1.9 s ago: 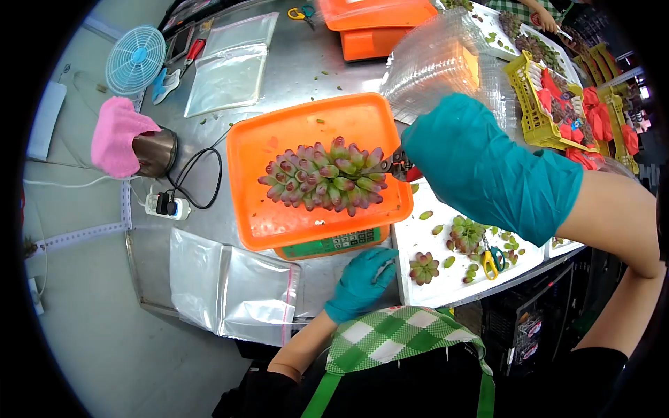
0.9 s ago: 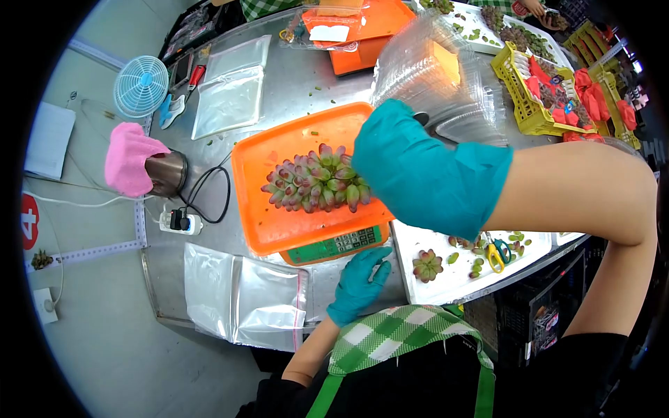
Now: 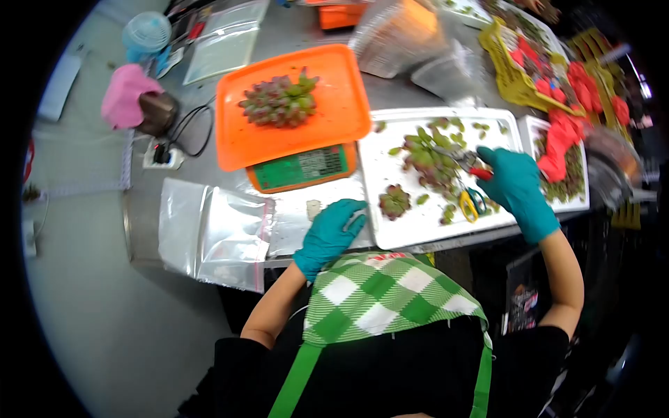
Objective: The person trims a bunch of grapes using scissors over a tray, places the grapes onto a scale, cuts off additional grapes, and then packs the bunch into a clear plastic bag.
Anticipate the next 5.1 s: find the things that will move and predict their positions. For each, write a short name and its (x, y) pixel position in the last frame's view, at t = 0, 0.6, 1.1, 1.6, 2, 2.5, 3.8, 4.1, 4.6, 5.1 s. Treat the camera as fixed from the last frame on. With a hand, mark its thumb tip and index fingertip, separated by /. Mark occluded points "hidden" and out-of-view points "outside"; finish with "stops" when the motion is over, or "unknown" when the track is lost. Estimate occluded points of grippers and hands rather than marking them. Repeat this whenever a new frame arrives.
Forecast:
medium green grape cluster: (428, 149) (410, 137) stops
small green-purple grape cluster: (394, 202) (394, 202) (394, 202) (394, 202) (401, 193) (348, 96) (327, 94) stops
red-handled pruning shears: (470, 163) (444, 148) (435, 209) (429, 204) (442, 200) (399, 97) (393, 200) (390, 199) (419, 201) (415, 184)
left hand: (363, 220)/(364, 205) (378, 221)/(381, 207) (371, 223)/(374, 210) (368, 224)/(372, 211) (367, 223)/(369, 210) (359, 220)/(361, 207) (369, 239)/(371, 224) (370, 250)/(368, 238) (364, 210)/(362, 197) (296, 128)/(300, 63)
right hand: (482, 182)/(480, 153) (458, 162)/(457, 135) (449, 224)/(447, 192) (447, 210)/(442, 195) (453, 215)/(453, 188) (418, 114)/(406, 80) (384, 220)/(406, 190) (386, 218)/(406, 187) (416, 221)/(422, 195) (418, 202)/(418, 178)

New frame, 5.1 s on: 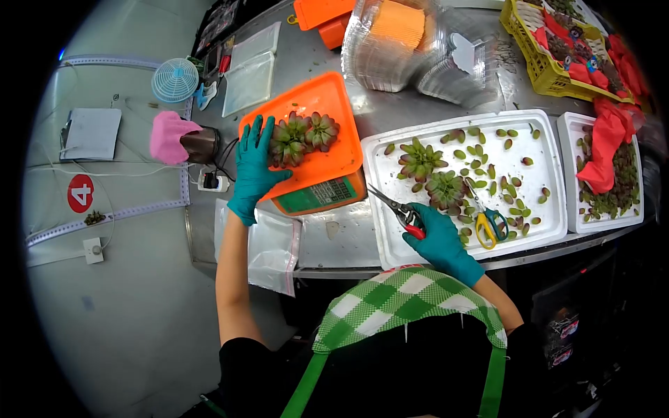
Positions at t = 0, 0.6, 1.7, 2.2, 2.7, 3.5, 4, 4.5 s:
red-handled pruning shears: (406, 215) (328, 131) (302, 121) (302, 122) (294, 117) (289, 119) (296, 120) (326, 128)
left hand: (289, 171)/(273, 119) (289, 165)/(273, 115) (276, 150)/(259, 120) (277, 155)/(266, 140) (276, 154)/(277, 138) (278, 154)/(265, 129) (281, 154)/(269, 133) (262, 162)/(250, 149)
right hand: (406, 234)/(411, 208) (354, 152)/(347, 126) (337, 132)/(332, 119) (343, 133)/(321, 112) (331, 123)/(314, 109) (322, 127)/(317, 121) (325, 127)/(317, 116) (360, 152)/(346, 120)

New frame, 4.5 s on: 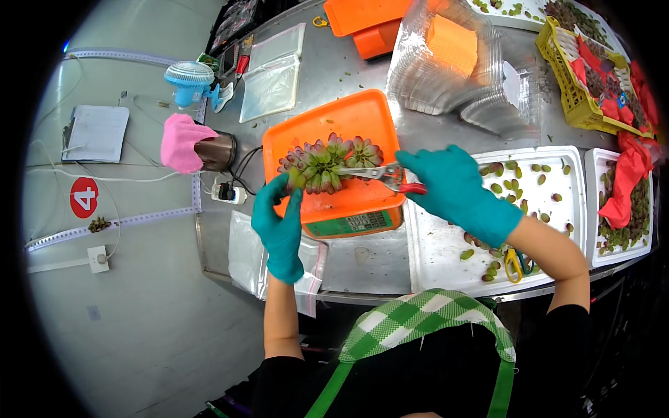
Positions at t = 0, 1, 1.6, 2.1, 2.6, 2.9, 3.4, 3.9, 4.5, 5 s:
large green-purple grape bunch: (318, 166) (318, 166) (324, 159) (316, 152) (315, 152) (315, 153) (309, 148) (265, 162) (274, 162) (268, 165)
red-handled pruning shears: (393, 177) (432, 266) (432, 255) (439, 248) (427, 252) (421, 270) stops
left hand: (302, 195)/(289, 180) (326, 244)/(321, 229) (317, 188)/(315, 129) (306, 157)/(311, 124) (304, 176)/(298, 131) (305, 178)/(307, 126) (298, 165)/(301, 118) (224, 184)/(248, 140) (234, 196)/(254, 157) (233, 206)/(251, 162)
right hand: (414, 193)/(402, 157) (425, 288)/(428, 263) (424, 277)/(427, 252) (429, 269)/(443, 245) (423, 267)/(444, 233) (366, 250)/(366, 216) (309, 179)/(327, 142) (287, 169)/(272, 141) (293, 205)/(295, 159) (295, 208)/(289, 175)

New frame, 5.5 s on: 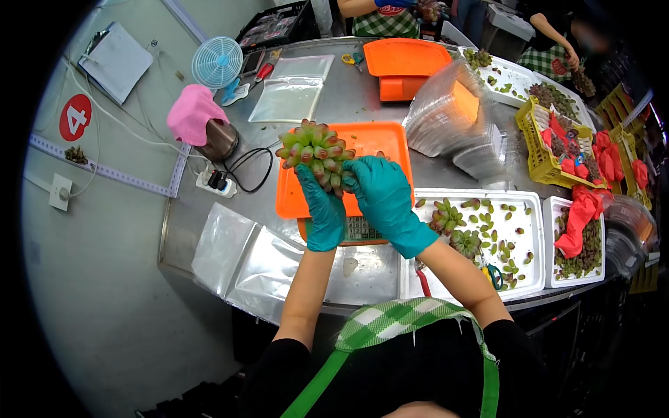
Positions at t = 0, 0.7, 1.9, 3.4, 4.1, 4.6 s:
large green-purple grape bunch: (315, 155) (316, 169) (335, 182) (364, 183) (370, 182) (369, 170)
yellow and teal scissors: (490, 274) (490, 274) (490, 274) (428, 214) (427, 213) (459, 223)
left hand: (297, 171)/(310, 151) (287, 181)/(305, 163) (306, 184)/(333, 164) (350, 197)/(364, 182) (344, 194)/(364, 173) (327, 180)/(359, 158)
right hand: (350, 178)/(349, 165) (430, 255)/(439, 226) (455, 270)/(465, 256) (445, 212)/(437, 186) (450, 217)/(440, 191) (474, 228)/(466, 195)

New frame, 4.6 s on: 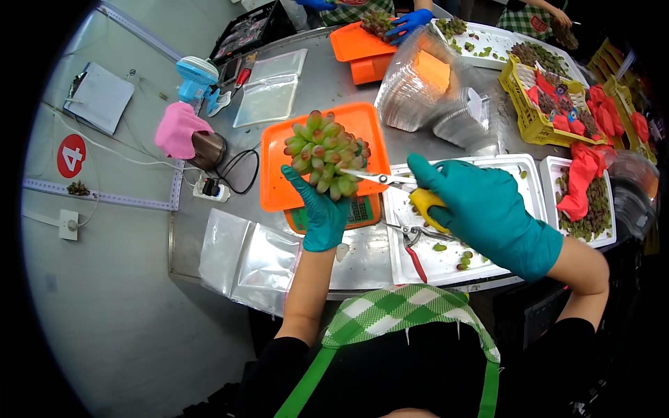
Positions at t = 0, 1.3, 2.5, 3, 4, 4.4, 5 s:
large green-purple grape bunch: (325, 154) (306, 172) (279, 179) (284, 169) (311, 181) (326, 187) (339, 198)
yellow and teal scissors: (416, 192) (369, 189) (316, 179) (380, 195) (365, 210) (386, 215) (410, 226)
left hand: (281, 170)/(318, 143) (287, 184)/(298, 165) (238, 190)/(271, 159) (243, 173)/(281, 149) (280, 155)/(316, 154) (298, 155)/(331, 159) unknown
right hand: (435, 196)/(417, 161) (358, 191)/(367, 159) (308, 189)/(310, 152) (369, 203)/(377, 176) (362, 223)/(363, 196) (381, 226)/(381, 200) (406, 235)/(408, 207)

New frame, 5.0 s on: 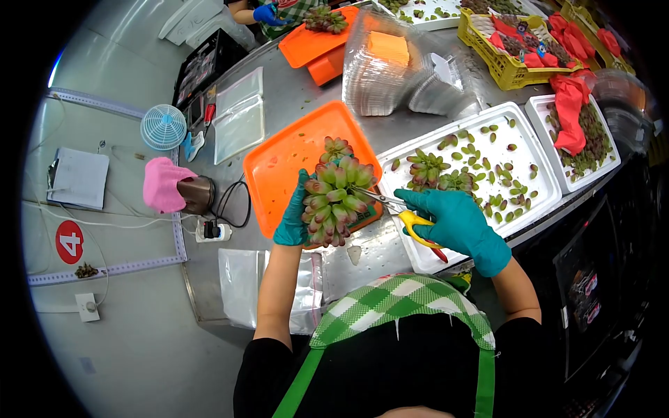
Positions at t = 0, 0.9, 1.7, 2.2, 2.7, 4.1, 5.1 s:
large green-purple grape bunch: (333, 205) (354, 215) (287, 181) (293, 173) stops
yellow and teal scissors: (409, 214) (425, 228) (421, 230) (425, 225) (500, 193) (510, 184) (482, 220)
right hand: (408, 224)/(402, 195) (426, 236)/(420, 212) (422, 241)/(419, 213) (428, 238)/(426, 209) (495, 199)/(505, 183) (509, 194)/(516, 188) (286, 294)/(279, 290)

